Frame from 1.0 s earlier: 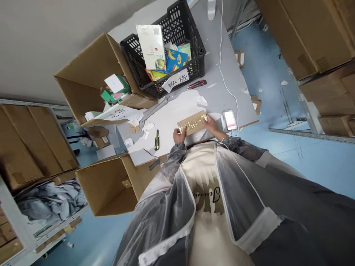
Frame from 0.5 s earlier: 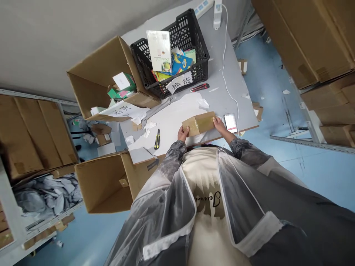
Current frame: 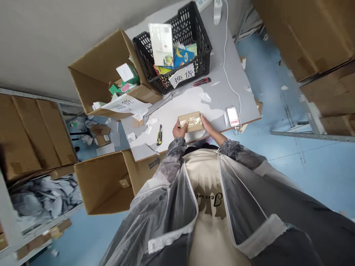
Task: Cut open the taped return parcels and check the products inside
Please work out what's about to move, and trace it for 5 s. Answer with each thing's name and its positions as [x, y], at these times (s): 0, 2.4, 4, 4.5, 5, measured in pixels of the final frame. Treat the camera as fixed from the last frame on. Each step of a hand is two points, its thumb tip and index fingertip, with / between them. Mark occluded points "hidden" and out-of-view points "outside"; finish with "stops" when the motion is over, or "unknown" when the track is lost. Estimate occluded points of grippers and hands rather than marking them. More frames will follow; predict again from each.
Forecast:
yellow and black utility knife: [159, 136] [159, 136] [188, 124] [184, 127] [173, 134]

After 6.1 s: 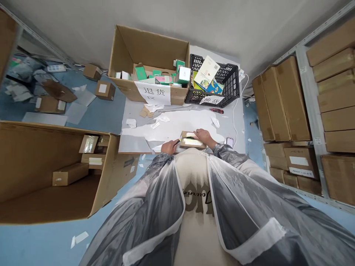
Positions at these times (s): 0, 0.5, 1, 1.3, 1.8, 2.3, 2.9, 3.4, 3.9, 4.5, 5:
small taped cardboard parcel: [193, 140] [194, 142] [198, 139] [198, 141] [195, 139] [201, 142] [203, 137] [203, 129] [200, 130] [200, 134] [200, 135]
yellow and black utility knife: [176, 143] [176, 146] [179, 147] [179, 148] [181, 149] [184, 151] [182, 147] [186, 143] [188, 140] [188, 141] [181, 138]
left hand: [177, 145]/[178, 140] [178, 147]/[179, 143] [180, 148]/[182, 145] [181, 149]/[182, 149] [183, 151]/[183, 153] [185, 151]/[184, 154] [183, 146]/[181, 151] [186, 141]/[186, 146] [187, 138]/[187, 143] [188, 140]/[187, 143] [179, 139]/[181, 136]
right hand: [193, 136]/[195, 134] [193, 135]/[197, 137] [194, 144]/[195, 141] [196, 151]/[195, 143] [197, 148]/[196, 143] [197, 152]/[198, 146] [206, 129]/[206, 132] [201, 133]/[202, 131] [200, 127]/[203, 132] [202, 131]/[204, 134] unknown

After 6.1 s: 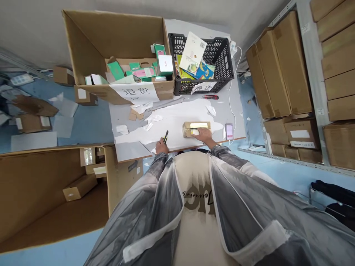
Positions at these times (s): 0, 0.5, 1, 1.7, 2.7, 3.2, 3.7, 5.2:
small taped cardboard parcel: [196, 129] [196, 130] [195, 129] [192, 131] [193, 134] [200, 133] [195, 136] [198, 132]
left hand: [166, 145]/[161, 138] [190, 132]/[186, 121] [190, 130]/[184, 121] [182, 130]/[179, 125] [185, 131]/[183, 127] [198, 127]/[200, 120] unknown
right hand: [192, 134]/[197, 130] [195, 139]/[196, 132] [194, 137]/[193, 136] [202, 133]/[200, 130] [201, 138]/[202, 138] [201, 131]/[205, 132] [201, 131]/[199, 132] [205, 118]/[202, 124]

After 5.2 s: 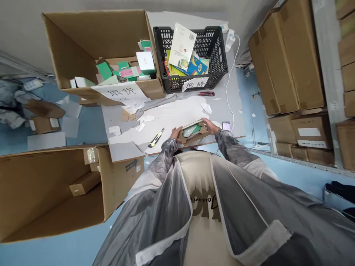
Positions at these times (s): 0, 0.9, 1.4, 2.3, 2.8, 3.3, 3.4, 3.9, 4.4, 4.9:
small taped cardboard parcel: [192, 132] [193, 134] [190, 129] [189, 130] [189, 140] [188, 136] [187, 137] [187, 137] [185, 137] [184, 137]
yellow and black utility knife: [156, 138] [156, 138] [156, 138] [156, 138] [156, 138] [159, 136] [161, 133] [191, 138] [171, 140] [165, 143]
left hand: [183, 126]/[176, 125] [183, 130]/[177, 127] [185, 137]/[176, 126] [183, 140]/[177, 129] [180, 146]/[176, 131] [160, 138]/[159, 138] [161, 134]/[163, 136] [189, 140]/[191, 136] [168, 142]/[171, 139] [168, 144]/[170, 139]
right hand: [199, 117]/[198, 123] [201, 129]/[207, 128] [202, 127]/[200, 129] [194, 137]/[196, 134] [198, 143]/[197, 139] [196, 139]/[196, 138] [195, 139]/[195, 139] [193, 140]/[194, 140] [193, 139]/[193, 140] [192, 140]/[189, 128]

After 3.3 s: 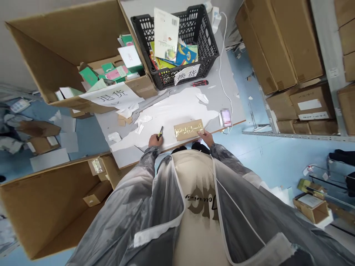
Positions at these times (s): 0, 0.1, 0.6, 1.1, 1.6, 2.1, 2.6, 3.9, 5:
yellow and black utility knife: [160, 135] [162, 132] [192, 131] [173, 136] [168, 141] [170, 141] [173, 143] [172, 147] [173, 146]
left hand: [161, 137]/[160, 137] [161, 133]/[164, 135] [191, 134]/[192, 130] [170, 139]/[172, 136] [170, 141]/[171, 137] [173, 141]/[173, 136] [176, 141]/[177, 135] [173, 144]/[176, 146] [174, 144]/[176, 147]
right hand: [197, 132]/[197, 131] [196, 132]/[196, 132] [194, 133]/[196, 133] [194, 132]/[195, 133] [193, 133]/[188, 122] [184, 130]/[185, 123] [187, 128]/[184, 127] [186, 127]/[191, 127] [190, 140]/[187, 136]

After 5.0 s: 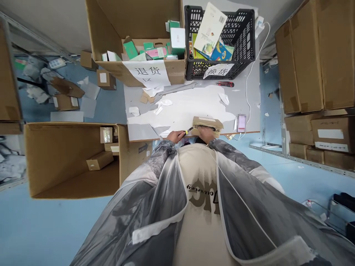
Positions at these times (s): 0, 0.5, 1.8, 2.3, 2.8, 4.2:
small taped cardboard parcel: [207, 127] [206, 128] [208, 126] [210, 124] [212, 122] [211, 121]
yellow and black utility knife: [185, 133] [186, 131] [186, 134] [185, 130] [192, 127] [199, 134]
left hand: [185, 133]/[185, 137] [185, 130]/[186, 132] [186, 134]/[186, 136] [184, 129]/[185, 133] [192, 126]/[193, 128] [199, 134]/[198, 134]

